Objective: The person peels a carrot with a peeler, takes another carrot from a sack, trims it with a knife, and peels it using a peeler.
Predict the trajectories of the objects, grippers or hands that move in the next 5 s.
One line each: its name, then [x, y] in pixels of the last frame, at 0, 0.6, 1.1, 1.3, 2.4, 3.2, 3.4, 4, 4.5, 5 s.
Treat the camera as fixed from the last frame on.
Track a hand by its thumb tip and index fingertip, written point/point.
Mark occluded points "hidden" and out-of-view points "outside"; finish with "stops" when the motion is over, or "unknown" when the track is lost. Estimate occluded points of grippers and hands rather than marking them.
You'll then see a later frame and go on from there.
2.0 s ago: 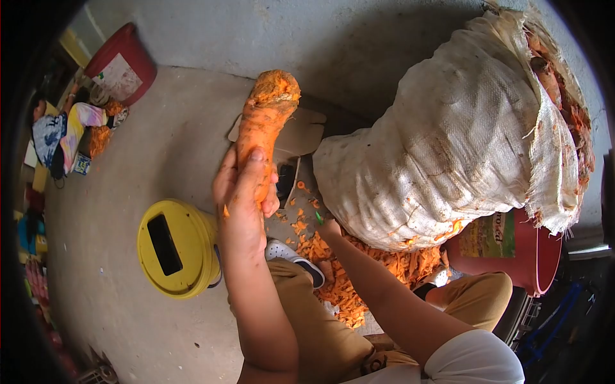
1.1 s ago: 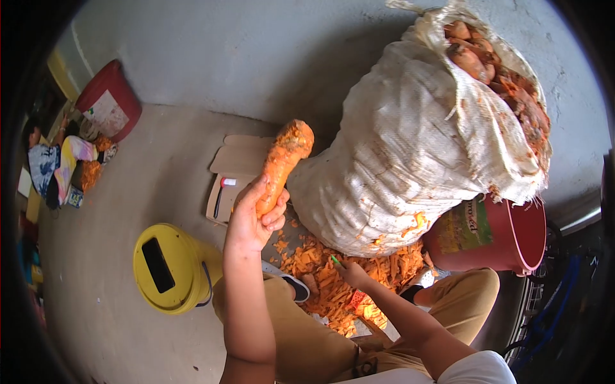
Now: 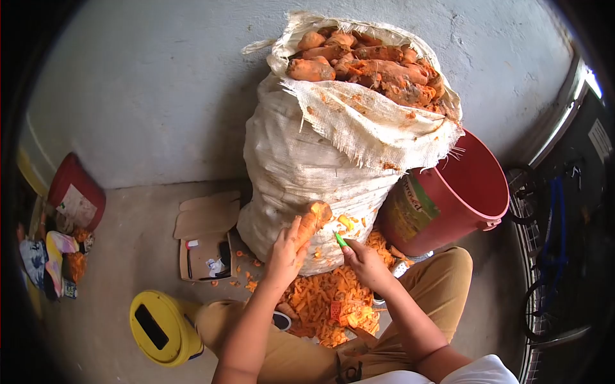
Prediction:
large carrot: [308, 226] [309, 228] [309, 228] [309, 227] [312, 231] [313, 235] [315, 236] [318, 240] [316, 244] [317, 245]
green knife: [340, 240] [351, 213] [347, 211] [346, 207] [374, 190] [339, 217] [336, 221] [343, 221] stops
left hand: [307, 244]/[299, 217] [294, 245]/[303, 217] [294, 245]/[304, 217] [295, 245]/[306, 217] [297, 247]/[307, 221] [311, 251]/[307, 225] [311, 254]/[309, 227] [315, 257]/[314, 231] stops
right hand: [344, 250]/[344, 246] [345, 223]/[351, 216] [343, 222]/[350, 214] [343, 220]/[351, 211] [339, 207]/[352, 205] [326, 238]/[342, 212] [329, 240]/[343, 214] [332, 241]/[341, 219] stops

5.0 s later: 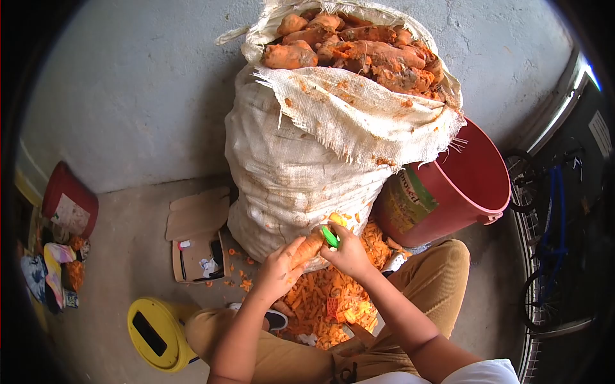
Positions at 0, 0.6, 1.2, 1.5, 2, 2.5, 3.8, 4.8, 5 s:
large carrot: [306, 251] [307, 255] [287, 236] [295, 243] [290, 235] [281, 232] [280, 230] [302, 254] [304, 256]
green knife: [330, 236] [332, 239] [338, 248] [346, 252] [336, 280] [350, 274] stops
orange peeler with grater handle: [332, 307] [332, 307] [332, 307] [332, 307] [332, 307] [332, 307] [327, 300] [349, 235] [369, 224]
left hand: [306, 265]/[302, 238] [307, 271]/[305, 243] [283, 252]/[277, 228] [287, 253]/[292, 241] [271, 241]/[287, 244] [265, 236]/[294, 243] [264, 231]/[291, 239] [307, 273]/[300, 258] [310, 277]/[298, 256]
right hand: [325, 246]/[332, 223] [326, 248]/[332, 229] [337, 257]/[333, 241] [348, 261]/[349, 249] [345, 283]/[348, 280] [346, 309]/[347, 300] [326, 303]/[331, 301] [347, 221]/[362, 212] [367, 213]/[377, 208]

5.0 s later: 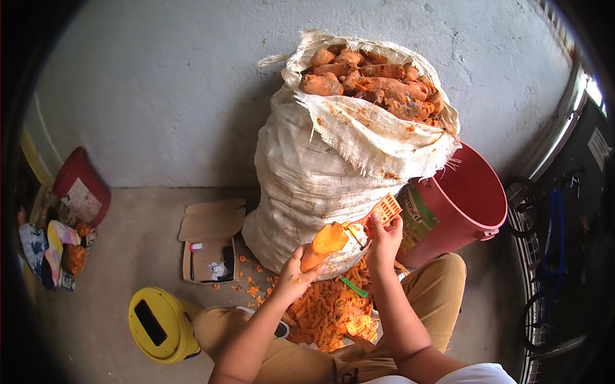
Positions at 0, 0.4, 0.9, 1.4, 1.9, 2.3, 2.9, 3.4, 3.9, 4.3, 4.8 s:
large carrot: [321, 248] [330, 255] [320, 250] [315, 248] [324, 257] [325, 258] [322, 255] [323, 255] [327, 259] [327, 260] [328, 264]
orange peeler with grater handle: [378, 216] [371, 218] [395, 204] [405, 212] [370, 221] [382, 214] [400, 211] [401, 209] [395, 215] [405, 216] [365, 225]
left hand: [325, 265]/[316, 249] [329, 269]/[322, 252] [316, 265]/[310, 249] [312, 263]/[302, 243] [323, 271]/[313, 251] [320, 273]/[313, 255] [315, 273]/[308, 252] [311, 272]/[309, 250] [312, 272]/[315, 252] [310, 265]/[315, 255] [317, 270]/[323, 255]
right hand: [376, 214]/[384, 211] [374, 215]/[380, 211] [395, 202]/[398, 202] [407, 208]/[410, 211] [367, 221]/[376, 219] [376, 215]/[387, 213] [399, 207]/[407, 207] [400, 206]/[408, 208] [391, 215]/[400, 215] [405, 214]/[413, 216] [365, 224]/[377, 223]

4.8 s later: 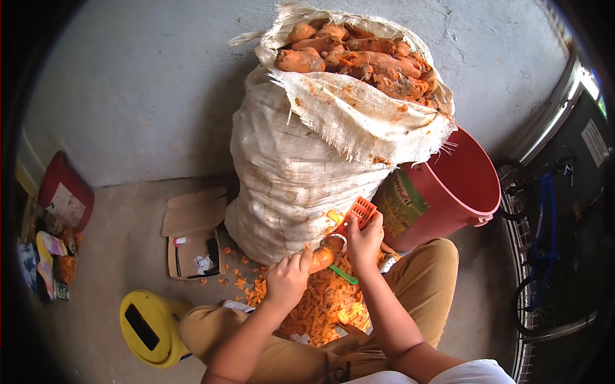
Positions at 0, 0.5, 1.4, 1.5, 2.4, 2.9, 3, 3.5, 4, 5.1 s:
large carrot: [314, 261] [308, 256] [305, 259] [310, 259] [312, 258] [296, 250] [295, 247] [282, 253] [288, 248] [294, 275]
orange peeler with grater handle: [354, 219] [394, 206] [384, 208] [365, 214] [347, 245] [336, 253] [329, 256] [332, 228] [310, 241] [304, 241]
left hand: [302, 268]/[308, 252] [289, 267]/[290, 255] [300, 271]/[291, 253] [301, 272]/[294, 253] [317, 274]/[303, 252] [295, 253]/[275, 222] [280, 244]/[281, 224] [272, 243]/[287, 242] [276, 236]/[298, 232] [292, 242]/[311, 245]
right hand: [353, 216]/[366, 214] [399, 199]/[402, 204] [387, 199]/[389, 202] [368, 206]/[370, 207] [347, 230]/[336, 229] [336, 237]/[327, 238] [330, 241]/[321, 242] [326, 230]/[338, 218] [304, 245]/[313, 226] [297, 247]/[310, 230]

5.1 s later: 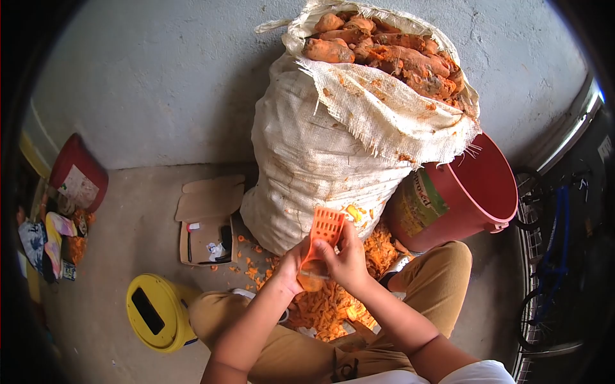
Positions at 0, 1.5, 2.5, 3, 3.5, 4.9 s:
large carrot: [310, 269] [312, 268] [311, 264] [316, 255] [316, 259] [317, 246]
orange peeler with grater handle: [324, 235] [328, 229] [341, 224] [354, 210] [341, 223] [343, 222]
left hand: [311, 236]/[330, 239] [310, 236]/[329, 243] [286, 226]/[327, 235] [331, 267]/[327, 238] [331, 270]/[332, 249] [321, 261]/[300, 227]
right hand: [316, 240]/[330, 224] [319, 234]/[335, 217] [336, 222]/[348, 213] [351, 204]/[360, 204] [336, 219]/[349, 215] [339, 220]/[352, 214]

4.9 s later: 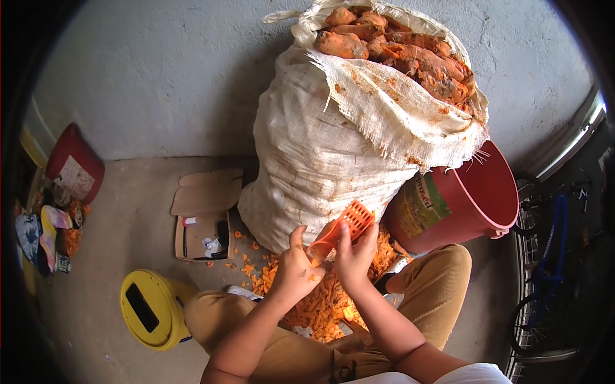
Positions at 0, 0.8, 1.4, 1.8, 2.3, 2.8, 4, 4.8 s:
large carrot: [321, 249] [327, 247] [327, 254] [317, 241] [327, 255] [342, 250] stops
orange peeler with grater handle: [349, 226] [374, 204] [386, 206] [344, 265] [359, 249] [365, 199] [389, 216] [371, 213]
left hand: [324, 265]/[303, 228] [320, 267]/[310, 219] [322, 246]/[329, 246] [303, 231]/[312, 227] [304, 243]/[318, 240] [341, 269]/[343, 266] stops
right hand: [345, 223]/[359, 217] [373, 198]/[383, 201] [384, 201]/[389, 201] [344, 252]/[335, 250] [366, 232]/[357, 230] [365, 200]/[369, 195] [380, 218]/[392, 209] [364, 217]/[379, 213]

